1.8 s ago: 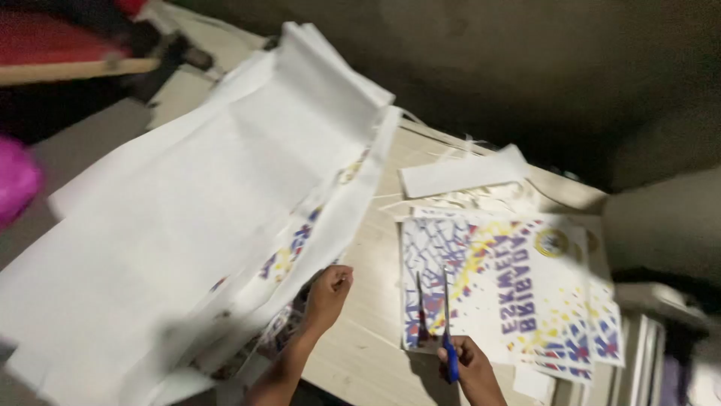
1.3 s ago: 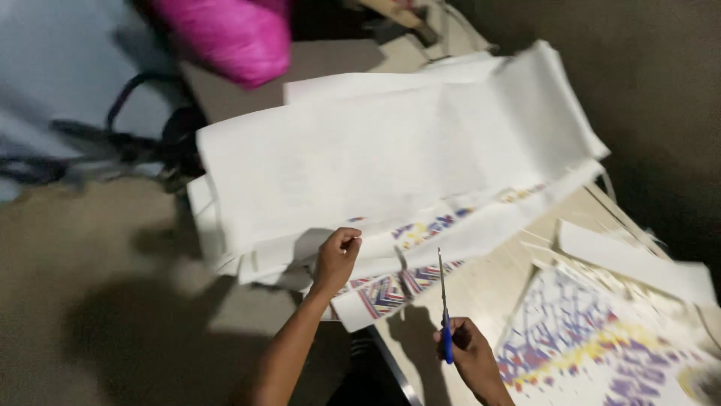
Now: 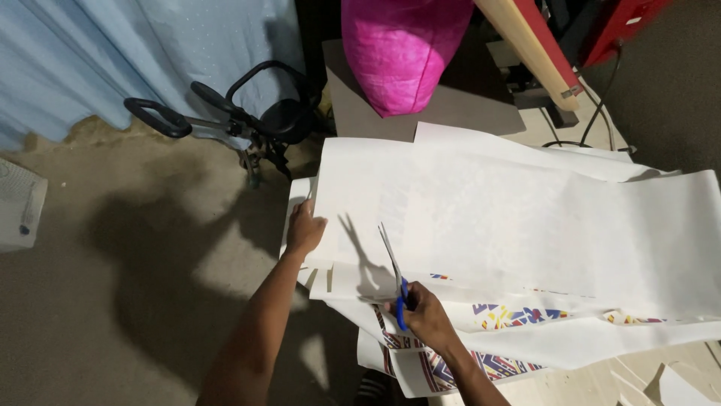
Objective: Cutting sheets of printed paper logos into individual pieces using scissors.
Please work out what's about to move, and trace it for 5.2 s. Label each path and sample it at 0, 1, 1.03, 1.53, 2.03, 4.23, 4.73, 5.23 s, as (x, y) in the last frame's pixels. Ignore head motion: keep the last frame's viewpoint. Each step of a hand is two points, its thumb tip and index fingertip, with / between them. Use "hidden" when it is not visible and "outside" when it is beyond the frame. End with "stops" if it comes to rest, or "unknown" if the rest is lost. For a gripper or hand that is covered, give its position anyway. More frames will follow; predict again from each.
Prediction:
blue-handled scissors: (398, 282) (406, 260) (406, 260) (513, 256) outside outside outside outside
long printed logo sheet: (513, 220) (538, 229) (539, 229) (559, 233) (596, 226) (593, 382) outside outside
left hand: (323, 218)/(309, 200) (379, 210)/(378, 214) (380, 213)/(381, 214) (338, 257)/(327, 247) (412, 254)/(392, 237) unknown
right hand: (387, 306)/(397, 301) (404, 287)/(420, 262) (408, 285)/(421, 262) (482, 263)/(496, 262) (665, 283)/(699, 289) outside outside outside

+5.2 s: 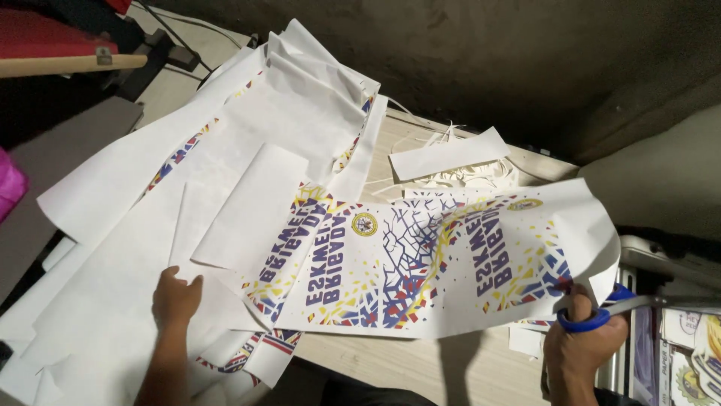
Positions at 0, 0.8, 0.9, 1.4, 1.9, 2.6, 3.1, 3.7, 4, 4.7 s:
blue-handled scissors: (625, 304) (627, 297) (617, 312) (512, 298) (479, 262) (523, 290) (470, 334) (467, 327) (467, 324) (470, 303)
long printed logo sheet: (344, 262) (313, 230) (303, 221) (284, 201) (279, 203) (306, 206) (308, 209) (307, 208) (311, 207) (313, 210)
left hand: (197, 278)/(169, 271) (132, 188)/(115, 186) (138, 177)/(119, 170) (179, 196)/(173, 182) (409, 298)/(410, 297) (441, 275)/(443, 273) (457, 283)/(452, 277) (451, 285)/(450, 281) (453, 288)/(452, 288) (456, 294)/(454, 292)
right hand: (577, 290)/(571, 297) (578, 280)/(588, 277) (565, 295)/(575, 291) (486, 305)/(493, 307) (462, 276)/(475, 281) (504, 303)/(507, 308) (462, 342)/(462, 355) (456, 336)/(459, 344) (457, 331)/(458, 341) (462, 310)/(459, 320)

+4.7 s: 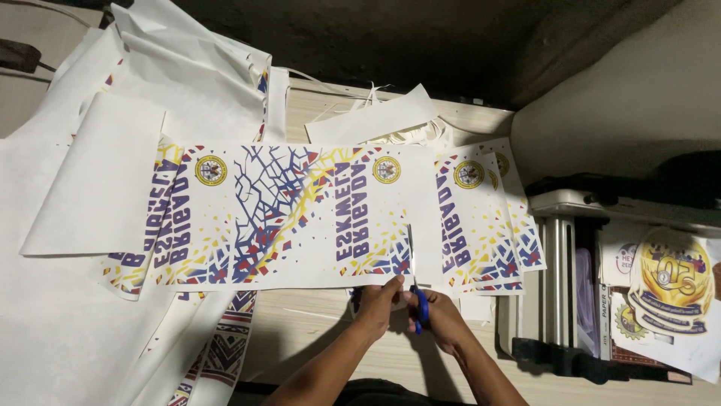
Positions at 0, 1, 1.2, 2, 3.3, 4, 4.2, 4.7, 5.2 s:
blue-handled scissors: (415, 284) (414, 263) (415, 255) (416, 223) (415, 142) (487, 30) (460, 64) (451, 96) (440, 247)
blank white paper strip: hidden hidden hidden (430, 208) (422, 210) (426, 64) (403, 98) (375, 116) (375, 116)
left hand: (400, 276)/(399, 273) (404, 288)/(399, 282) (403, 291)/(400, 288) (405, 296)/(402, 294) (387, 292)/(391, 299) (346, 282)/(363, 284) (341, 285)/(360, 286) (342, 286)/(360, 285) (355, 283)/(372, 282)
right hand: (406, 294)/(405, 304) (402, 272)/(403, 280) (403, 265)/(402, 270) (403, 230)/(400, 237) (437, 152)/(433, 149) (469, 50)/(471, 44) (447, 83)/(448, 82) (440, 116)/(447, 115) (424, 263)/(429, 264)

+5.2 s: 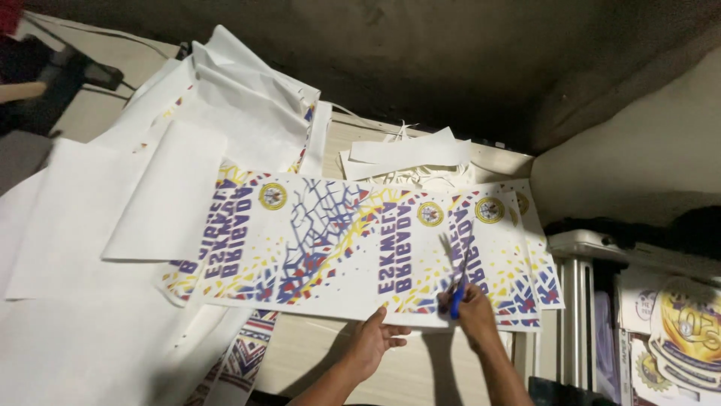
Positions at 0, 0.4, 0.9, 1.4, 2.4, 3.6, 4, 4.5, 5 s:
blue-handled scissors: (462, 280) (547, 250) (376, 370) (357, 342) (355, 316) (358, 275) (359, 251) (360, 233) (361, 234)
long printed logo sheet: (265, 237) (310, 250) (307, 241) (305, 244) (307, 247) (293, 249) (263, 253) stops
left hand: (378, 307)/(393, 308) (326, 304)/(339, 301) (339, 294)/(342, 295) (339, 297)/(339, 289) (340, 303)/(341, 304) (344, 306)/(343, 304) (348, 310)/(348, 309) (349, 315)/(349, 314) (349, 315)/(350, 315)
right hand: (445, 294)/(450, 295) (531, 280)/(548, 273) (368, 376)/(374, 395) (346, 349)/(355, 358) (344, 330)/(354, 342) (343, 283)/(348, 295) (345, 258)/(345, 269) (347, 239)/(347, 249) (347, 240)/(345, 244)

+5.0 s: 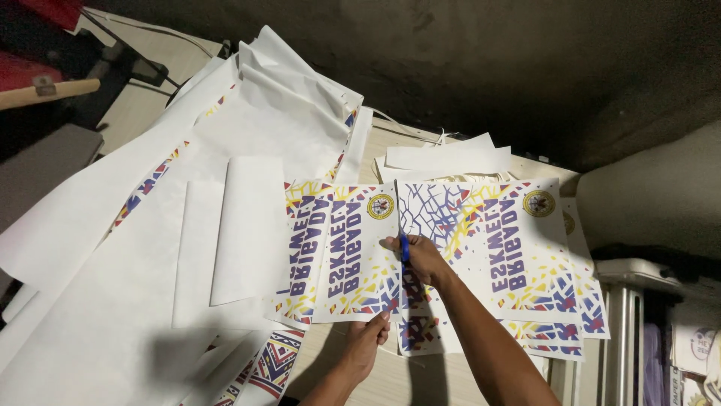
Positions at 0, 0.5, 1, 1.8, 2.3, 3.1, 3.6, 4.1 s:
blue-handled scissors: (402, 233) (508, 197) (553, 184) (589, 207) (412, 251) (482, 126) (603, 173) (610, 221)
long printed logo sheet: (299, 248) (296, 248) (297, 248) (295, 252) (295, 254) (399, 199) (394, 215) (330, 211)
single printed logo piece: (487, 249) (487, 249) (494, 239) (508, 249) (518, 314) stops
left hand: (387, 314)/(386, 314) (385, 310)/(383, 312) (385, 307)/(384, 309) (383, 305)/(383, 307) (388, 311)/(389, 314) (318, 188)/(282, 174) (217, 149)/(198, 127) unknown
right hand: (389, 239)/(385, 243) (501, 218)/(515, 208) (557, 212)/(570, 193) (582, 223)/(592, 215) (399, 256)/(405, 259) (489, 156)/(494, 146) (580, 197)/(590, 196) (594, 238)/(601, 241)

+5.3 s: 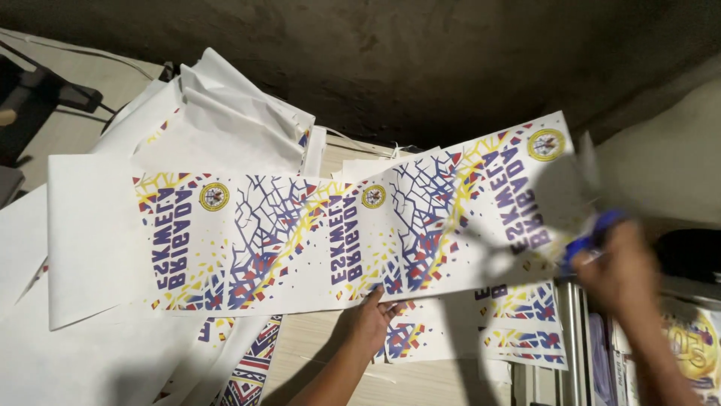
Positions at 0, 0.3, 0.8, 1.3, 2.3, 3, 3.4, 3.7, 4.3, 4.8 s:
blue-handled scissors: (594, 214) (432, 362) (399, 334) (399, 332) (402, 297) (406, 279) (403, 274) (404, 257) (403, 242) (402, 227)
long printed logo sheet: (315, 239) (306, 240) (299, 241) (301, 239) (300, 241) (296, 243) (289, 244) (280, 244) (261, 248) (241, 246)
left hand: (379, 288)/(385, 286) (385, 285)/(387, 286) (376, 289)/(378, 284) (376, 288)/(378, 284) (383, 295)/(384, 295) (384, 303)/(382, 300) stops
right hand: (569, 255)/(590, 238) (425, 369)/(428, 382) (390, 347)/(392, 357) (390, 349)/(394, 356) (394, 307)/(395, 316) (394, 284)/(391, 294) (390, 282)/(389, 289) (390, 265)/(394, 278) (390, 249)/(387, 252) (386, 234)/(388, 241)

